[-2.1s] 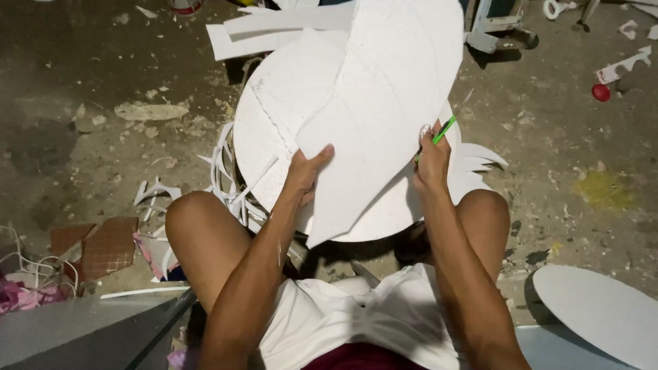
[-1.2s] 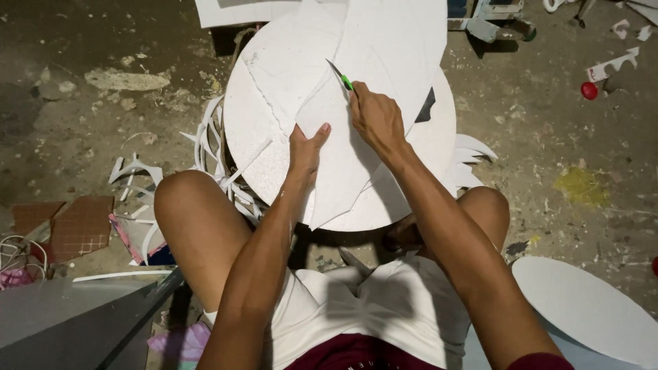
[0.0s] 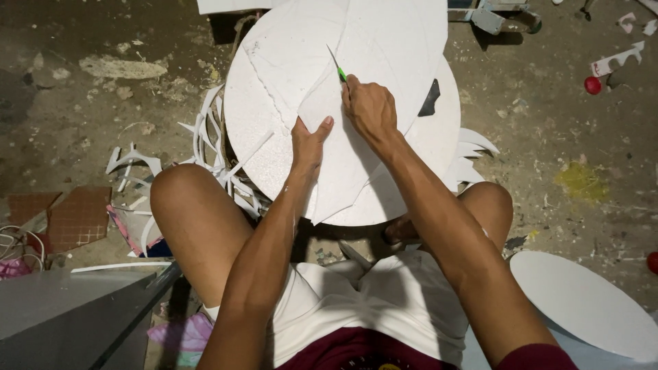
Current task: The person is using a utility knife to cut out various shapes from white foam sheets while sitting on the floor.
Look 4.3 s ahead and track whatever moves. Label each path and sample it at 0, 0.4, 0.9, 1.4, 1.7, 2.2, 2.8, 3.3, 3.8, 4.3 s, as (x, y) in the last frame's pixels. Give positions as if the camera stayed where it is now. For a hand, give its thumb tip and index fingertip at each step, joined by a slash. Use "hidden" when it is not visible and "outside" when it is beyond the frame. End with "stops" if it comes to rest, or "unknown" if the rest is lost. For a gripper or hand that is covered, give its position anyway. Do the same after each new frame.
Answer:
green utility knife: (341, 74) (343, 82) (346, 99) (355, 121) (357, 108) (352, 110) (358, 129) (358, 157) (364, 134) (367, 154)
large white foam sheet: (377, 72) (375, 74) (372, 82) (384, 83) (372, 78) (363, 80) (368, 80) (370, 77) (351, 71) (340, 66)
left hand: (332, 118)/(318, 110) (331, 118)/(317, 110) (329, 115)/(318, 109) (331, 117)/(319, 109) (336, 128)/(324, 122) (333, 125)/(323, 120) (328, 123)/(321, 121) (324, 120)/(313, 117) (346, 138)/(336, 139) (344, 134)/(335, 136)
right hand: (348, 87)/(351, 84) (351, 97)/(352, 88) (353, 112)/(356, 103) (360, 133)/(362, 128) (361, 120)/(363, 111) (359, 123)/(361, 116) (364, 142)/(364, 133) (358, 171)/(360, 164) (371, 147)/(371, 137) (371, 170)/(372, 162)

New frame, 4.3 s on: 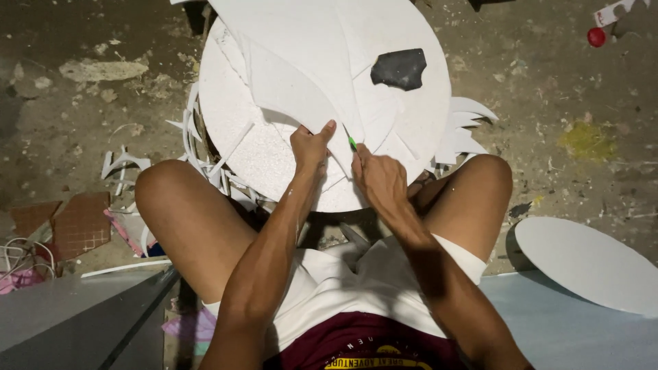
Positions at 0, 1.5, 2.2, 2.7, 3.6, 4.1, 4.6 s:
green utility knife: (353, 143) (409, 198) (456, 53) (397, 63) (354, 73) (345, 84) (340, 104)
large white foam sheet: (298, 57) (272, 20) stops
curved white foam leaf piece: hidden (273, 86) (351, 128) (338, 168) (335, 168) (328, 164) (324, 166)
left hand: (329, 123)/(321, 126) (318, 110)/(309, 113) (415, 248)/(436, 232) (341, 114)/(338, 88) (332, 105)/(327, 81) (327, 103)/(324, 78) (325, 103)/(322, 79)
right hand: (358, 160)/(360, 151) (410, 214)/(421, 203) (436, 67)/(443, 57) (398, 92)/(391, 80) (357, 96)/(359, 78) (347, 106)/(352, 91) (342, 126)/(347, 107)

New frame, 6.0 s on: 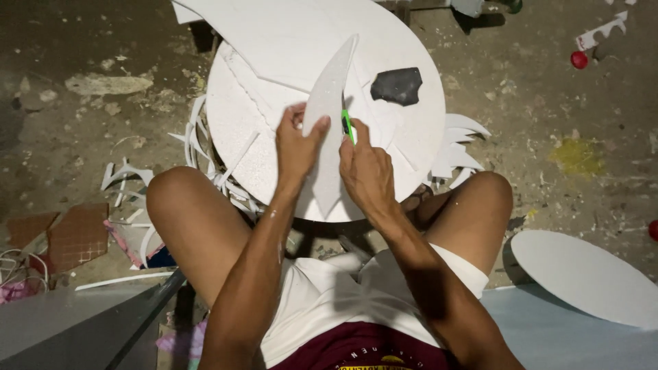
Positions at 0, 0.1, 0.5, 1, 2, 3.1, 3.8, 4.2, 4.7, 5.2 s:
green utility knife: (349, 125) (346, 125) (340, 109) (335, 113) (337, 118) (361, 126) (340, 96) (331, 96) (330, 141) (393, 146)
curved white foam leaf piece: (327, 128) (326, 126) (323, 117) (320, 115) (317, 98) (253, 91) (251, 81) (248, 79) (247, 78) (285, 81)
left hand: (326, 120)/(306, 105) (321, 117)/(311, 107) (316, 110)/(308, 101) (311, 104)/(304, 94) (316, 113)/(311, 112) (258, 101)/(247, 111) (300, 105)/(285, 105) (296, 104)/(281, 106) (290, 102)/(276, 104) (313, 115)/(302, 114)
right hand: (346, 141)/(348, 123) (347, 142)/(345, 122) (348, 131)/(348, 112) (343, 133)/(341, 115) (346, 139)/(344, 121) (367, 145)/(356, 142) (345, 112)/(345, 99) (337, 112)/(338, 102) (332, 161)/(333, 150) (384, 153)/(380, 150)

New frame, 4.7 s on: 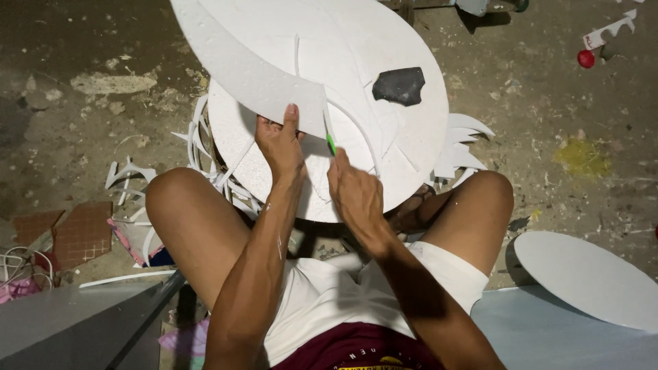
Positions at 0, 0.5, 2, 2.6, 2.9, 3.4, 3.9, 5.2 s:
green utility knife: (332, 144) (396, 149) (533, 165) (465, 165) (371, 135) (370, 150) (423, 187) (285, 74)
large white foam sheet: (288, 37) (288, 37) (288, 37) (288, 37) (288, 37) (332, 54) (299, 66) (292, 84)
curved white foam leaf piece: (250, 80) (287, 82) (517, 121) (481, 148) stops
left hand: (292, 104)/(278, 106) (316, 117)/(304, 116) (175, 163)/(155, 156) (307, 107)/(304, 116) (306, 108)/(310, 115) (309, 104)/(318, 119) (274, 91)/(255, 88) (298, 115)/(289, 108)
right hand: (334, 163)/(336, 152) (387, 156)/(384, 152) (524, 159)/(519, 160) (454, 164)/(451, 166) (366, 139)/(370, 127) (361, 157)/(360, 146) (415, 185)/(408, 174) (301, 87)/(293, 75)

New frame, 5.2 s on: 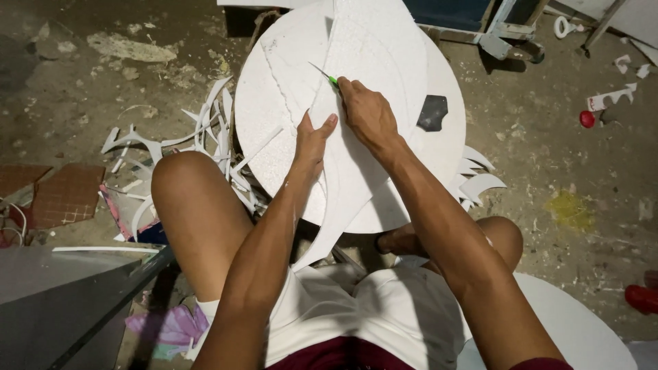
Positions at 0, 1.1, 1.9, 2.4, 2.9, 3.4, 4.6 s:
green utility knife: (334, 81) (348, 104) (375, 112) (367, 106) (376, 128) (375, 153) (384, 140)
large white foam sheet: (365, 92) (363, 95) (360, 90) (353, 85) (350, 85) (338, 78) (327, 57)
left hand: (331, 121)/(321, 113) (331, 115)/(320, 107) (346, 134)/(331, 127) (344, 123)/(323, 114) (345, 121)/(322, 116) (338, 116)/(311, 116) (360, 129)/(345, 139)
right hand: (348, 96)/(341, 84) (361, 121)/(356, 115) (380, 126)/(380, 113) (377, 120)/(375, 114) (381, 144)/(381, 132) (377, 168)/(379, 157) (388, 155)/(389, 146)

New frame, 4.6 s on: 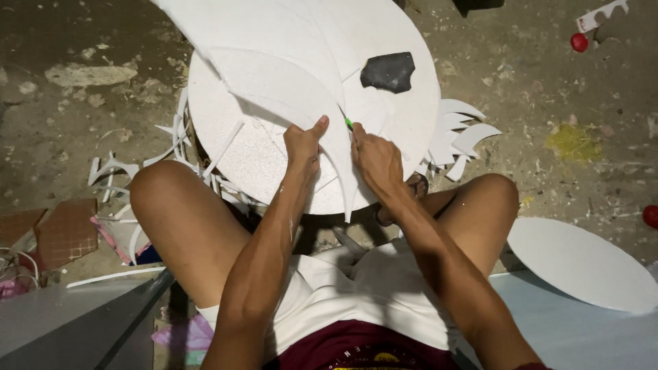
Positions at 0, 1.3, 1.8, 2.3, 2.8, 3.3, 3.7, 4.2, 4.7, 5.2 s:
green utility knife: (350, 123) (363, 191) (428, 203) (463, 191) (431, 98) (396, 46) (351, 71) (325, 81) (323, 80) (322, 89)
large white foam sheet: (272, 46) (266, 19) (273, 27) (404, 85) (447, 101) stops
wide curved white foam leaf piece: (283, 87) (268, 83) (260, 86) (279, 98) (309, 101) (330, 167) (333, 149) (330, 153) stops
left hand: (324, 116)/(311, 129) (314, 104)/(306, 113) (299, 98)/(300, 100) (314, 104)/(315, 118) (360, 133)/(361, 118) (340, 109)/(329, 80) (310, 101)/(309, 85) (308, 106)/(303, 90) stops
right hand: (355, 139)/(357, 129) (359, 213)/(367, 211) (431, 220)/(432, 211) (456, 186)/(463, 172) (414, 95)/(414, 90) (367, 63)/(380, 44) (352, 87)/(346, 75) (328, 95)/(331, 90) (326, 93)/(329, 89) (325, 103)/(329, 101)

